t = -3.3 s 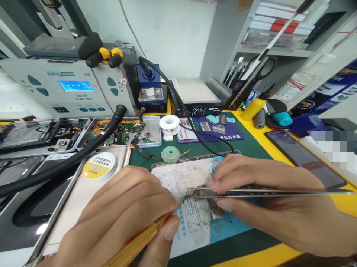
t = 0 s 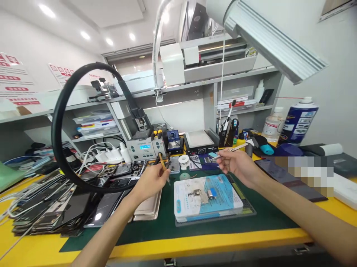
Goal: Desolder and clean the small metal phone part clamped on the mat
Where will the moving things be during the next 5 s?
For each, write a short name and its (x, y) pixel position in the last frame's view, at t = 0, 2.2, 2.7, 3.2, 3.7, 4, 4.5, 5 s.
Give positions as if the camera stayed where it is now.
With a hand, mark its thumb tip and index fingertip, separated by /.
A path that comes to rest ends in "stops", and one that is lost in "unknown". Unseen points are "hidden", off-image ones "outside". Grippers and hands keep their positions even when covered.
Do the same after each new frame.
gold-handled craft knife: (164, 167) (175, 180) stops
long silver tweezers: (230, 151) (222, 158) stops
right hand: (216, 150)/(218, 156) (212, 154)/(213, 162) (214, 157)/(213, 162) (213, 157)/(214, 162) stops

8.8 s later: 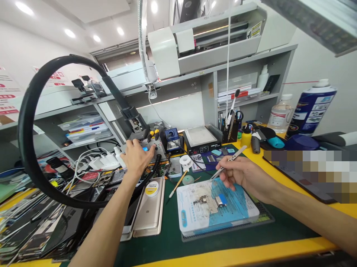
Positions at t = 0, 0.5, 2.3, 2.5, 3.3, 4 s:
long silver tweezers: (228, 162) (229, 162) (230, 157) (230, 158) (219, 174) (218, 176)
black hot air gun: (126, 108) (126, 108) (117, 96) (116, 98) (95, 122) (153, 143)
left hand: (150, 146)/(139, 142) (148, 144)/(139, 141) (125, 96)/(116, 94) unknown
right hand: (216, 162)/(219, 170) (218, 159)/(220, 169) (219, 156)/(215, 162) (219, 157)/(216, 162) (210, 180)/(211, 181) (210, 177)/(216, 186)

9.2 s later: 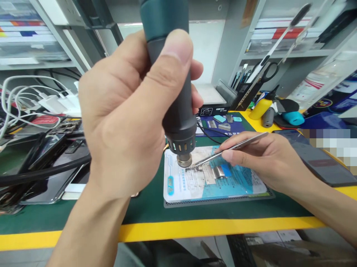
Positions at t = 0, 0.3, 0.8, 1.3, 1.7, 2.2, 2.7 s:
black hot air gun: (176, 96) (186, 99) hidden hidden hidden (165, 88) (163, 89)

